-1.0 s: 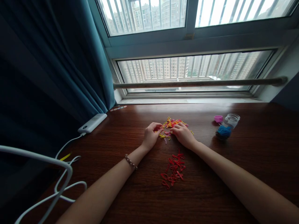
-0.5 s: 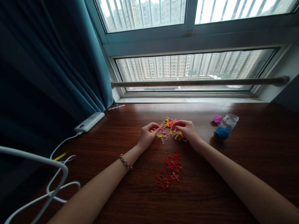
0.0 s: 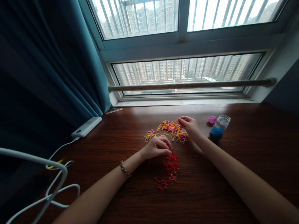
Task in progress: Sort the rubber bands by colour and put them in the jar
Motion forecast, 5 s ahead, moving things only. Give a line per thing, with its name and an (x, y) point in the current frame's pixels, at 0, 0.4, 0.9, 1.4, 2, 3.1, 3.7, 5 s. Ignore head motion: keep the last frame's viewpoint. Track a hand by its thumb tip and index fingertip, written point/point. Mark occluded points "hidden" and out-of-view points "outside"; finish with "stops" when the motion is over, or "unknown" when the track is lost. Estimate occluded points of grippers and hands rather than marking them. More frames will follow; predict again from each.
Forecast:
red rubber band: (179, 119) (175, 145) (187, 178) stops
red rubber band: hidden hidden hidden (157, 130) (174, 158) hidden hidden hidden
left hand: (171, 150)/(170, 153) (159, 133)/(161, 133) (159, 134)/(160, 134) (158, 133)/(160, 131) (173, 159)/(176, 159) (160, 131)/(160, 127) (161, 134)/(163, 130) (155, 129)/(156, 128)
right hand: (178, 119)/(179, 119) (175, 140)/(171, 140) (172, 132)/(166, 130) (174, 125)/(172, 126) (177, 123)/(176, 122) (173, 130)/(169, 130) (173, 134)/(173, 133) (174, 125)/(173, 126)

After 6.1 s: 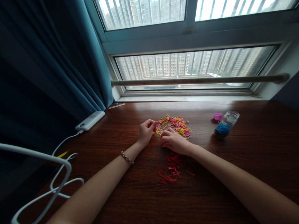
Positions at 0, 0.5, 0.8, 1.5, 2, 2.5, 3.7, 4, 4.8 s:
left hand: (158, 122)/(156, 126) (160, 127)/(161, 132) (158, 125)/(161, 126) (155, 123)/(157, 123) (158, 124)/(160, 123) (156, 122)/(155, 122) (163, 129)/(167, 131) (159, 127)/(162, 123) (155, 124)/(156, 123)
right hand: (163, 145)/(162, 146) (170, 132)/(169, 133) (175, 126)/(172, 129) (184, 119)/(181, 119) (182, 118)/(180, 118) (180, 119)/(179, 121) (187, 119)/(186, 119) (185, 121)/(184, 121) (183, 120)/(183, 116)

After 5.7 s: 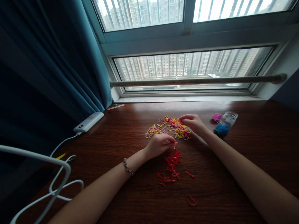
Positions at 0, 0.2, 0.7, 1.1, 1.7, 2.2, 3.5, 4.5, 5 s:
red rubber band: (175, 146) (178, 150) (179, 156) hidden hidden hidden hidden hidden hidden
red rubber band: (179, 120) (178, 129) (185, 162) (185, 162) (185, 162) (185, 162) (185, 162) (185, 162) hidden
red rubber band: hidden hidden hidden hidden hidden (157, 118) (164, 122) (167, 123) (174, 149)
left hand: (174, 143)/(174, 143) (177, 149)/(177, 149) (179, 156)/(180, 156) (176, 149)/(170, 149) (162, 123)/(165, 124) (159, 120)/(160, 118) (166, 123)/(167, 124) (168, 125)/(168, 125) (172, 148)/(174, 148)
right hand: (182, 122)/(180, 120) (181, 131)/(178, 129) (180, 122)/(179, 120) (185, 121)/(185, 120) (170, 126)/(167, 124) (172, 121)/(169, 123) (177, 130)/(177, 129) (178, 125)/(175, 122) (181, 124)/(179, 123)

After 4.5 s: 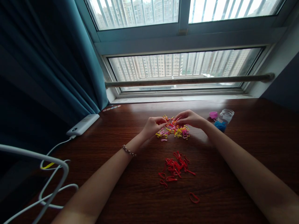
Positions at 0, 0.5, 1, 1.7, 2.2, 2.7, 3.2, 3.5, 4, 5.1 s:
red rubber band: (166, 122) (174, 147) hidden hidden hidden hidden hidden hidden hidden hidden
red rubber band: (175, 121) (178, 120) (177, 153) hidden hidden hidden hidden hidden hidden hidden
left hand: (168, 124)/(168, 125) (173, 146)/(175, 147) (170, 134)/(167, 134) (168, 134)/(168, 135) (167, 133)/(167, 134) (167, 130)/(166, 132) (160, 128)/(162, 128) (160, 127)/(164, 126) (162, 127)/(164, 127) (168, 129)/(169, 124)
right hand: (177, 123)/(174, 121) (180, 122)/(178, 122) (188, 146)/(176, 146) (177, 130)/(175, 129) (176, 128)/(176, 127) (174, 125)/(171, 126) (173, 126)/(169, 128) (174, 125)/(170, 128) (177, 119)/(176, 119) (174, 122)/(173, 122)

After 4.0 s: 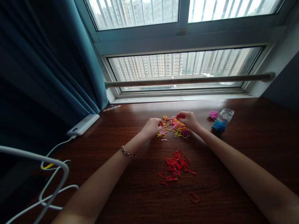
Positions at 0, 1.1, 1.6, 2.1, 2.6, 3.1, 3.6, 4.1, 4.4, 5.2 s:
left hand: (162, 127)/(164, 127) (168, 129)/(169, 123) (162, 122)/(164, 122) (163, 120)/(166, 120) (168, 122)/(168, 123) (169, 123)/(169, 124) (173, 131)/(173, 131) (174, 131)/(174, 134) (169, 127)/(172, 125) (169, 128)/(171, 126)
right hand: (177, 118)/(176, 118) (174, 122)/(173, 122) (176, 115)/(174, 115) (177, 116)/(175, 113) (180, 117)/(180, 116) (179, 119)/(177, 116) (180, 126)/(177, 128) (182, 114)/(181, 116) (183, 119)/(183, 118) (180, 122)/(179, 121)

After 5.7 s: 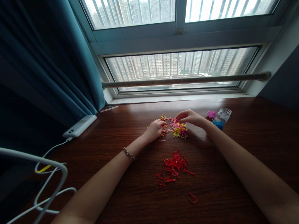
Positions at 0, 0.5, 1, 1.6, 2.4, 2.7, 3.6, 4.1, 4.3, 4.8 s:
pile of mixed-colour rubber bands: (172, 127) (172, 127) (172, 127) (172, 127) (168, 128) (163, 128) stops
red rubber band: (177, 119) (177, 119) (178, 147) (180, 150) (180, 150) (180, 150) (180, 150) (180, 150) hidden hidden
red rubber band: hidden hidden hidden hidden hidden hidden (162, 118) (175, 127) (178, 146) (179, 150)
left hand: (166, 127)/(168, 126) (166, 123)/(166, 122) (165, 123)/(163, 122) (170, 130)/(172, 130) (155, 121)/(157, 120) (157, 124)/(159, 122) (154, 119)/(156, 117) (155, 119)/(155, 116) (155, 118)/(154, 118) (157, 118)/(158, 120)
right hand: (179, 123)/(175, 120) (179, 122)/(176, 120) (183, 143)/(176, 144) (177, 116)/(174, 115) (178, 116)/(178, 121) (176, 117)/(177, 121) (162, 119)/(162, 118) (176, 129)/(175, 128) (180, 143)/(179, 143) (178, 123)/(176, 124)

